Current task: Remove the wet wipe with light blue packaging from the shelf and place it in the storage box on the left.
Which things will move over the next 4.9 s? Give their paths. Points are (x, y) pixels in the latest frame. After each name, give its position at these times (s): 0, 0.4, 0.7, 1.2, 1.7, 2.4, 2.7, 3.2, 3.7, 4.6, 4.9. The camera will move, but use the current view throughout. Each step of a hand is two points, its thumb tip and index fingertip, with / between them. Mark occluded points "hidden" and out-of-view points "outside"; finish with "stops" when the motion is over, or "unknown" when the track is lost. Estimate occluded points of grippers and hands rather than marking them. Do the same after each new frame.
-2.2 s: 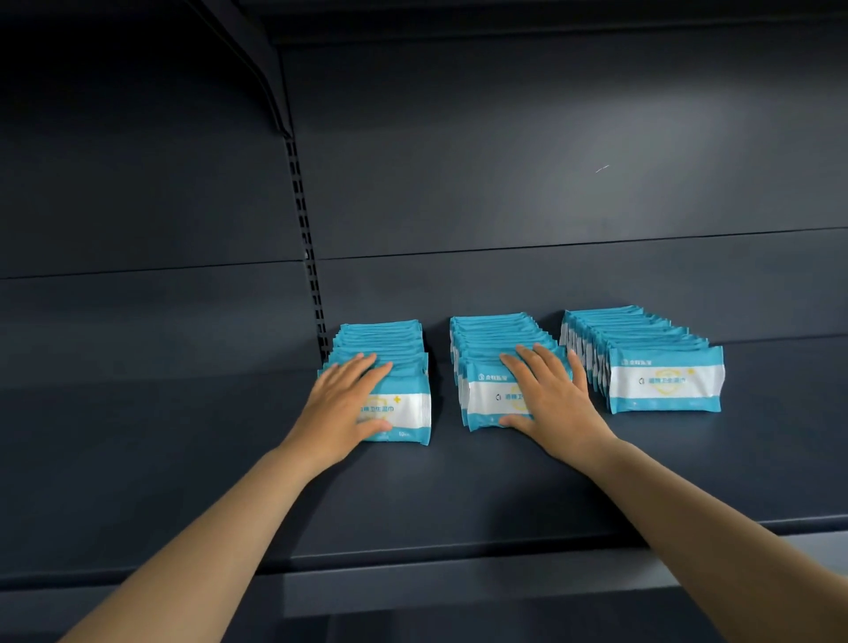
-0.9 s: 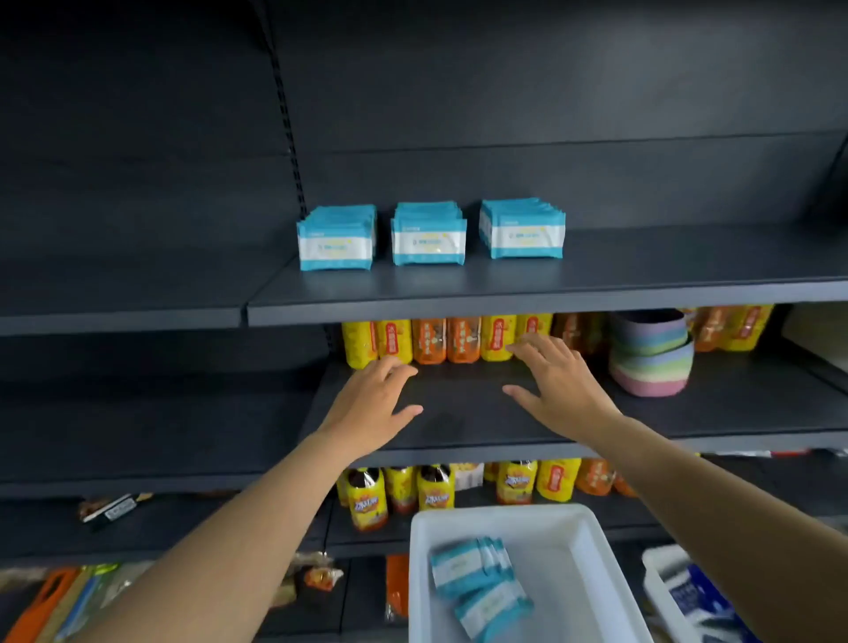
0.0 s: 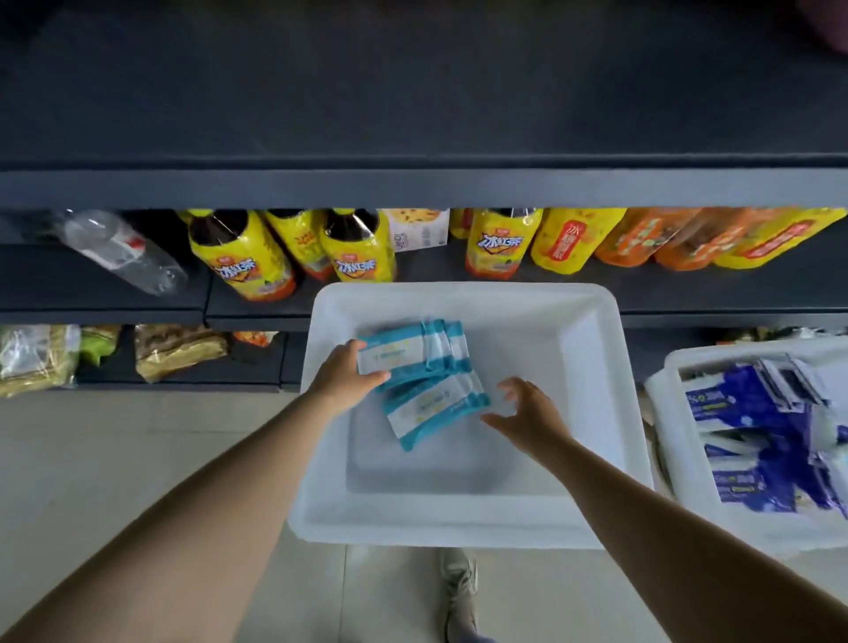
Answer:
light blue wet wipe pack: (394, 354) (397, 354) (397, 364) (394, 378) (378, 398) hidden hidden hidden hidden hidden hidden
light blue wet wipe pack: (435, 407) (431, 409) (428, 410) (446, 424) (474, 431) hidden hidden hidden hidden hidden hidden
left hand: (387, 373)/(364, 344) (402, 366)/(381, 332) (407, 369)/(376, 348) (399, 380)/(382, 372) (374, 402)/(366, 387) unknown
right hand: (478, 417)/(494, 393) (443, 401)/(462, 390) (436, 405)/(453, 403) (455, 432)/(461, 420) (482, 442)/(491, 433) unknown

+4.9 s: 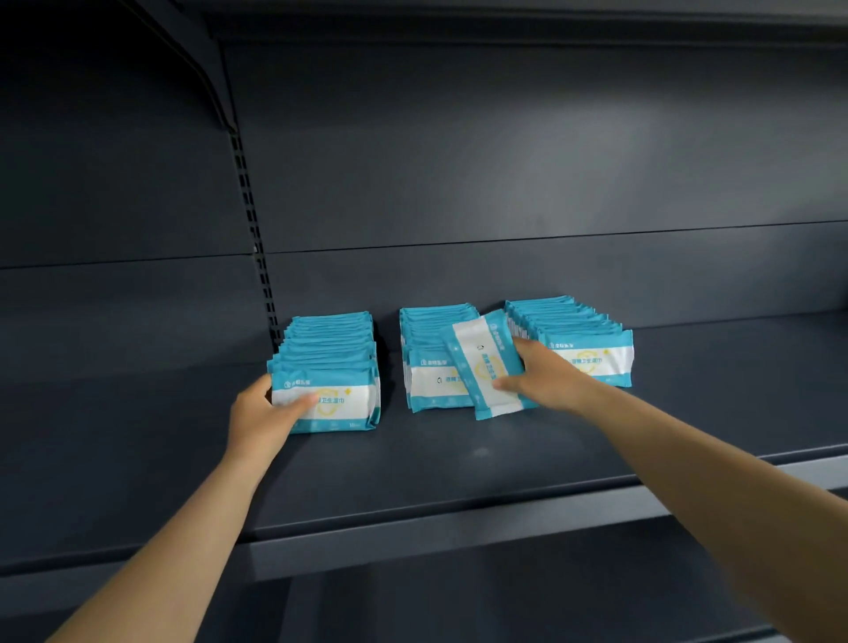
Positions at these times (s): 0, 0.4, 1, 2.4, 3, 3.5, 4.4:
light blue wet wipe pack: (490, 365) (460, 385) stops
left hand: (313, 397)/(304, 379) (313, 401)/(282, 359) (342, 412)/(337, 367) outside outside outside outside
right hand: (489, 382)/(485, 362) (472, 382)/(461, 346) (455, 395)/(443, 340) outside outside outside outside

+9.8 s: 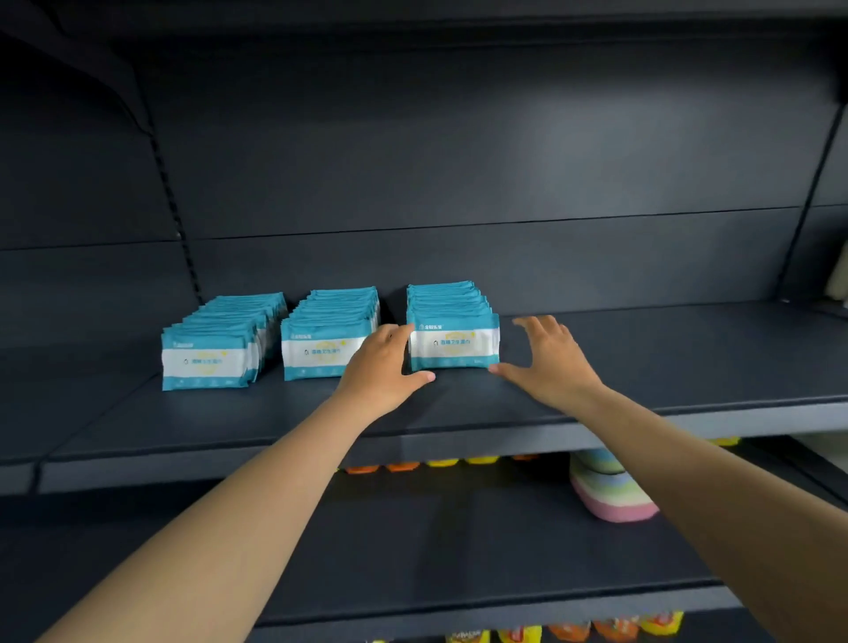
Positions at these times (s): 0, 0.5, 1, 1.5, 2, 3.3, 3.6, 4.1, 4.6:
light blue wet wipe pack: hidden outside outside outside outside outside outside (243, 633) (179, 418)
light blue wet wipe pack: hidden outside outside outside outside outside outside (380, 577) (336, 389)
left hand: (435, 372)/(411, 317) outside/(405, 557) outside outside outside outside outside outside/(196, 625) (141, 427)/(139, 408)
right hand: (488, 368)/(515, 317) outside/(502, 558) outside outside outside outside outside (393, 556)/(405, 539) (347, 376)/(356, 358)

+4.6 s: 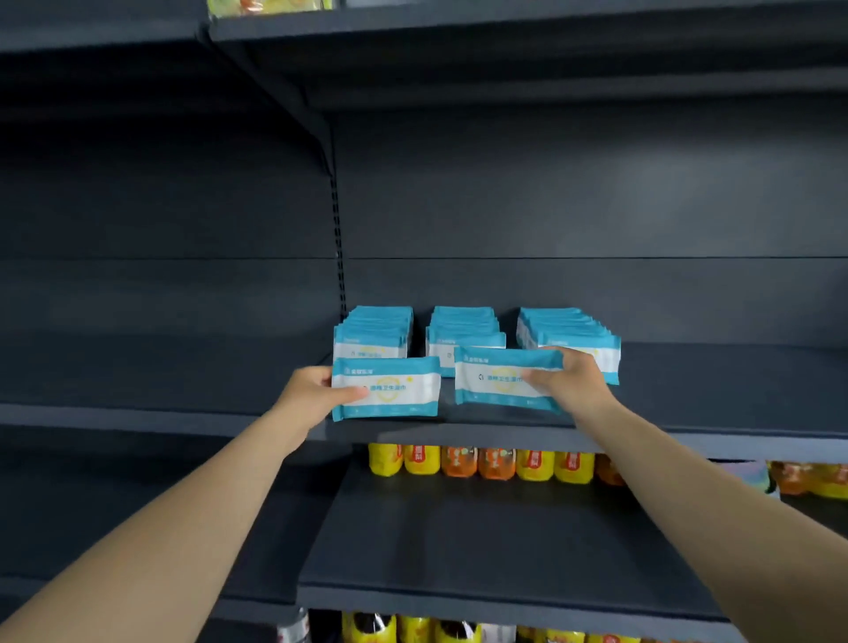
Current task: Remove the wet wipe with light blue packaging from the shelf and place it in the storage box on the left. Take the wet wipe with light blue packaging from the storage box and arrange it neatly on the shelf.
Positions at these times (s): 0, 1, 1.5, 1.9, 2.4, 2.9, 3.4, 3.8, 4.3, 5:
light blue wet wipe pack: (386, 388) (372, 360) stops
light blue wet wipe pack: (509, 378) (470, 360) stops
left hand: (367, 390)/(363, 377) (354, 361)/(348, 344) (377, 364)/(382, 323) (388, 359)/(383, 316) (465, 391)/(451, 343) (672, 573)/(622, 479) outside outside outside outside
right hand: (518, 368)/(526, 355) (480, 357)/(485, 336) (459, 366)/(466, 322) (469, 358)/(478, 313) (565, 389)/(572, 333) (821, 583)/(807, 480) outside outside outside outside

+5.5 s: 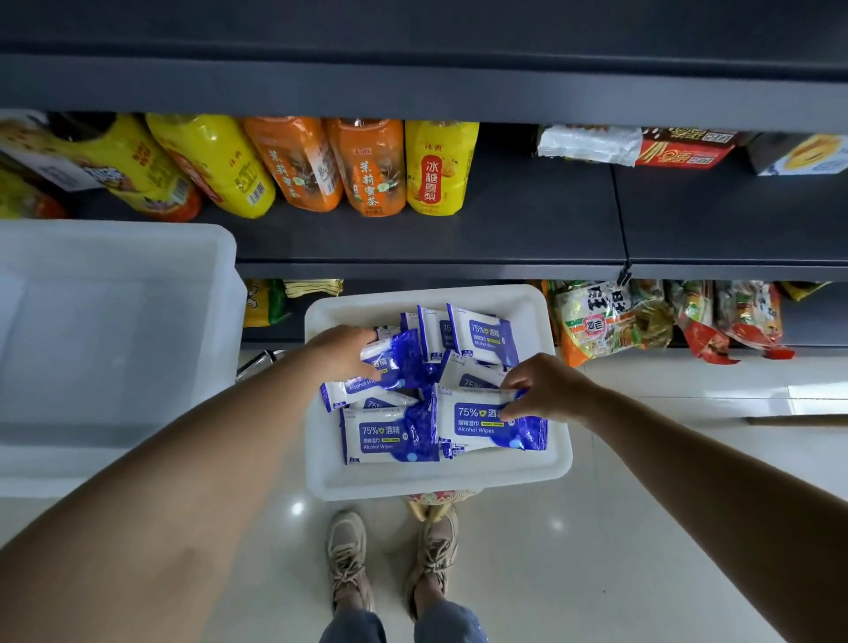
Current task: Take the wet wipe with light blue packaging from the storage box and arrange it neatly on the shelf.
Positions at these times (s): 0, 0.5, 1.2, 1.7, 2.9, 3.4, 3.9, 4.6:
dark blue and white alcohol wipe pack: (372, 369) (353, 355) hidden hidden hidden hidden hidden hidden
dark blue and white alcohol wipe pack: (488, 418) (474, 379) hidden hidden hidden hidden hidden hidden
left hand: (384, 374)/(372, 353) (335, 372)/(348, 347) unknown
right hand: (496, 412)/(495, 387) (476, 371)/(488, 349) unknown

